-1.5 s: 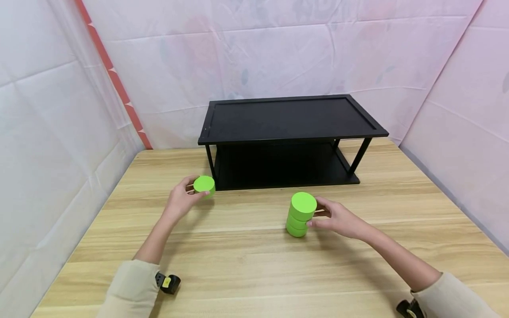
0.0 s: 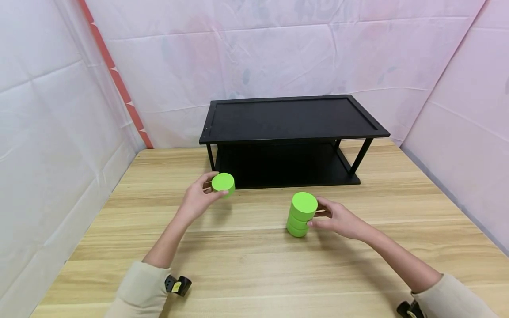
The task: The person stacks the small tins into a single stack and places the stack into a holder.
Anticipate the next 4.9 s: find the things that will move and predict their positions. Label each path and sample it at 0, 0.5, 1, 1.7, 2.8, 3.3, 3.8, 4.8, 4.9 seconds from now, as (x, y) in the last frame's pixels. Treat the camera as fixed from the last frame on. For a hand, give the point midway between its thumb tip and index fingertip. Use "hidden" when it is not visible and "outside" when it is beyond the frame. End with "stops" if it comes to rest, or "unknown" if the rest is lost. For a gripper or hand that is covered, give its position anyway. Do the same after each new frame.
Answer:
green round tin: (224, 185) (233, 184) (241, 184) (248, 184) (261, 187) (267, 188) (272, 187) (284, 187) (285, 187)
left hand: (226, 183) (237, 183) (245, 183) (253, 184) (266, 186) (272, 187) (278, 186) (290, 186) (291, 186)

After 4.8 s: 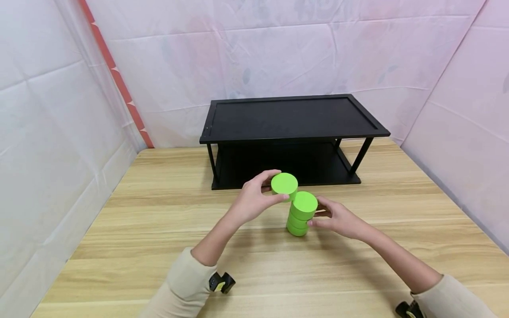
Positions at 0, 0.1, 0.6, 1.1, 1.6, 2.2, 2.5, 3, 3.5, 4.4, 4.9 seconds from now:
green round tin: (284, 186) (285, 186) (292, 188) (296, 188) (301, 190) (306, 192) stops
left hand: (290, 185) (291, 185) (299, 187) (303, 187) (308, 188) (313, 191) (314, 191) (314, 190) (314, 190) (310, 195) (304, 213)

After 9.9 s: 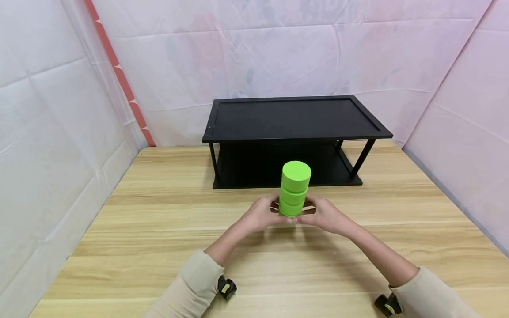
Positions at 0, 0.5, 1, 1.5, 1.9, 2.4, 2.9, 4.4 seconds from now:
green round tin: (296, 176) (296, 171) (296, 168) (295, 165) (296, 162) (294, 156) (294, 151) (296, 140)
stack of three green tins: (292, 203) (291, 199) (291, 197) (290, 194) (290, 193) (290, 188) (290, 183) (290, 173)
left hand: (295, 212) (293, 207) (293, 206) (292, 205) (291, 201) (291, 197) (291, 193) (292, 183)
right hand: (298, 213) (298, 209) (298, 206) (297, 203) (297, 201) (297, 198) (297, 194) (297, 185)

